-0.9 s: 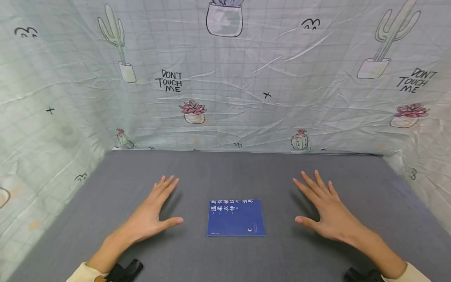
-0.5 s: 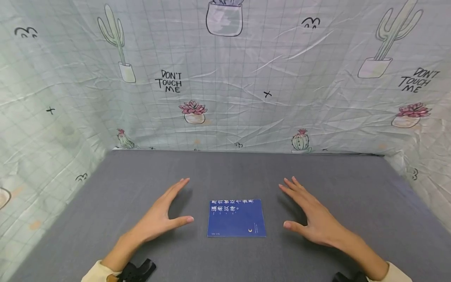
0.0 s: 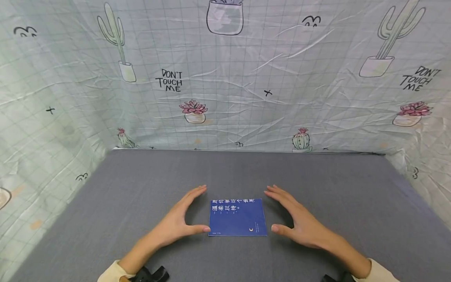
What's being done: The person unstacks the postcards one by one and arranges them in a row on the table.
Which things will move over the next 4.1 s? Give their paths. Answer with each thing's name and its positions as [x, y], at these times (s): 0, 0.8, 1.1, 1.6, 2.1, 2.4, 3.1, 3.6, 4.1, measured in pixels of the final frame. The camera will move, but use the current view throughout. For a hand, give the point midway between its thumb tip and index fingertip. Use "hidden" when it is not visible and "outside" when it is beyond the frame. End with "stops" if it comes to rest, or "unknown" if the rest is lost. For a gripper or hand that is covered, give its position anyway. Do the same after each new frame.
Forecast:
blue postcard with a crescent moon: [237, 217] [237, 217] [237, 218] [237, 217] [236, 213] [231, 210] [209, 194] [188, 182] [176, 172]
left hand: [207, 208] [217, 215] [217, 217] [218, 217] [217, 214] [211, 211] [188, 196] [172, 184] [163, 173]
right hand: [266, 211] [254, 219] [253, 220] [254, 221] [253, 216] [250, 213] [227, 198] [207, 186] [192, 178]

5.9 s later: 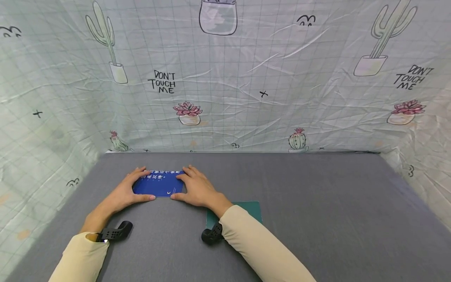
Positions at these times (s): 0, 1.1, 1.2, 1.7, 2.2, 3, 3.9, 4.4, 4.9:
green postcard with four large characters: [243, 211] [243, 211] [243, 211] [243, 211] [243, 211] [237, 225] stops
right hand: [172, 186] [191, 186] [196, 188] [222, 205] [240, 217] [246, 227] stops

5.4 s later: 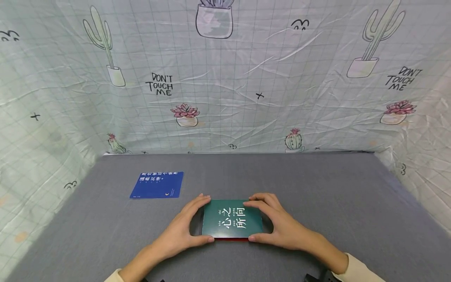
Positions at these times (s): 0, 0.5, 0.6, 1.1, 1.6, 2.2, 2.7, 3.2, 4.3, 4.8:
green postcard with four large characters: [233, 219] [229, 210] [228, 206] [222, 194] [215, 185] [210, 181] [208, 181] stops
left hand: [210, 219] [207, 211] [206, 208] [200, 196] [196, 187] [192, 183] stops
right hand: [245, 222] [243, 214] [241, 211] [234, 199] [228, 189] [221, 184] [218, 183] [217, 185] stops

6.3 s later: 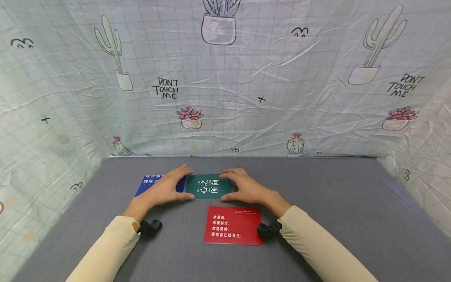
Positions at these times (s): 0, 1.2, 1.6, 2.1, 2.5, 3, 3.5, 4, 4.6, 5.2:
red postcard with white text: [234, 225] [234, 225] [234, 225] [234, 225] [234, 225] [235, 225] [235, 226] [236, 225] [237, 223] [239, 215]
left hand: [192, 184] [214, 223] [218, 226] [217, 226] [217, 226] [218, 226] [217, 227] [218, 227] [218, 228] [219, 219]
right hand: [220, 189] [243, 225] [246, 232] [247, 232] [247, 230] [248, 230] [247, 230] [248, 229] [251, 229] [257, 219]

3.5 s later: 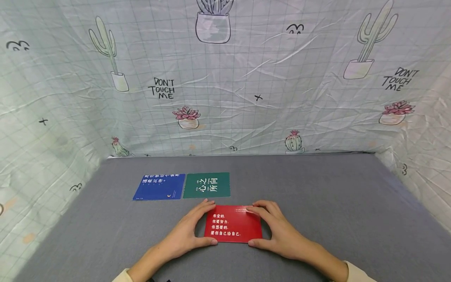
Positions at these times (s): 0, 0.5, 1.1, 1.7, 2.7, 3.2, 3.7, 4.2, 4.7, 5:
red postcard with white text: [233, 223] [234, 223] [235, 221] [237, 212] [245, 192] [251, 183] stops
left hand: [216, 224] [216, 225] [216, 225] [217, 216] [225, 194] [229, 185] [234, 186] stops
right hand: [246, 226] [246, 226] [248, 225] [254, 216] [263, 195] [268, 187] stops

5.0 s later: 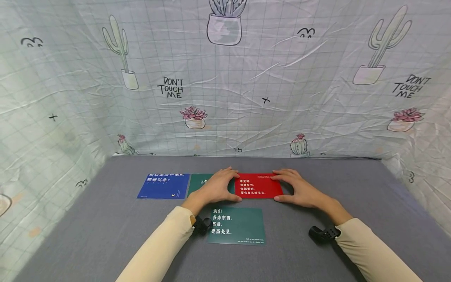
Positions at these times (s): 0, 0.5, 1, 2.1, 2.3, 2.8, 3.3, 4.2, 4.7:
right hand: [272, 189] [272, 189] [272, 189] [275, 197] [273, 202] [261, 221] [257, 230] [257, 228] [257, 225]

